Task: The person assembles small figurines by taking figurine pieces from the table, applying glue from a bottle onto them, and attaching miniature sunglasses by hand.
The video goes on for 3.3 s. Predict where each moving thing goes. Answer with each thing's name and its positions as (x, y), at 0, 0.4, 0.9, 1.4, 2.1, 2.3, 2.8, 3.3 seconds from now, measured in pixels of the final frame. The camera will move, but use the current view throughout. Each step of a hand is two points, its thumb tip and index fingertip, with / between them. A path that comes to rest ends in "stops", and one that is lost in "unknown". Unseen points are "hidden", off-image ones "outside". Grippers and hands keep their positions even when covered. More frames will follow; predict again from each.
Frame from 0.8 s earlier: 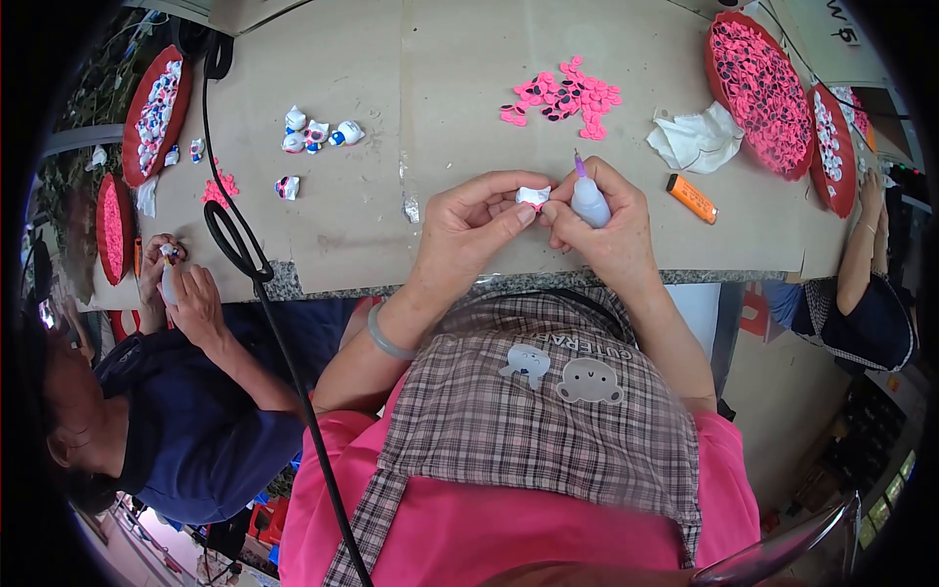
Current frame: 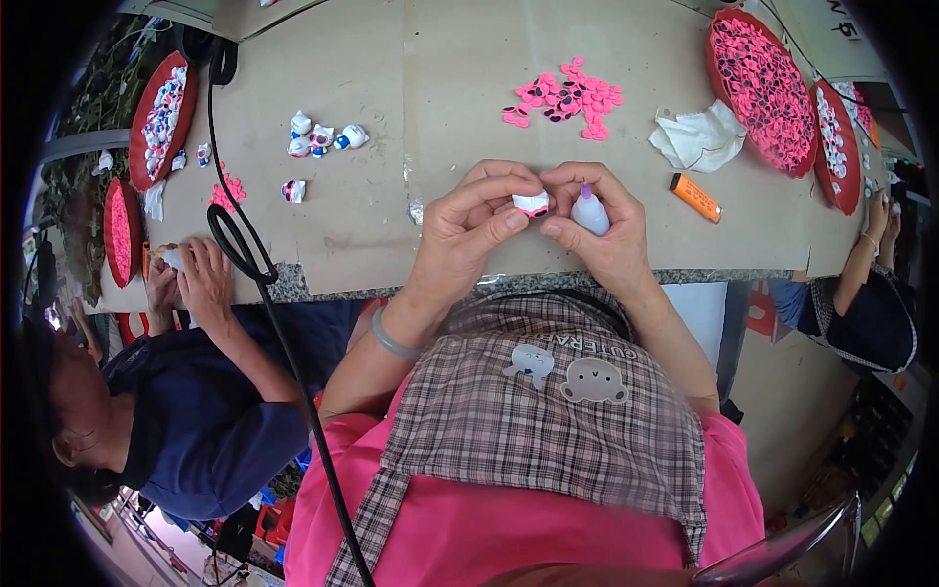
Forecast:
white cat figurine with pink sunglasses: (531, 204) (536, 210) (530, 202) (506, 188) (368, 150) (349, 154) (343, 119) (337, 86)
glue bottle with purple nozzle: (590, 211) (596, 212) (590, 204) (610, 183) (612, 181) (606, 185) stops
white and blue cat figurine: hidden outside outside outside outside outside outside (532, 7)
left hand: (524, 219)/(537, 189) (533, 223)/(543, 194) (528, 215)/(535, 187) (486, 189)/(507, 155) (382, 159)/(374, 132) (353, 163)/(353, 135) (395, 56)/(395, 18) (535, 15)/outside
right hand: (541, 222)/(550, 186) (547, 217)/(554, 200) (543, 210)/(547, 194) (567, 197)/(565, 146) (573, 186)/(568, 167) (570, 188)/(566, 168) (567, 188)/(561, 168) (565, 192)/(558, 173)

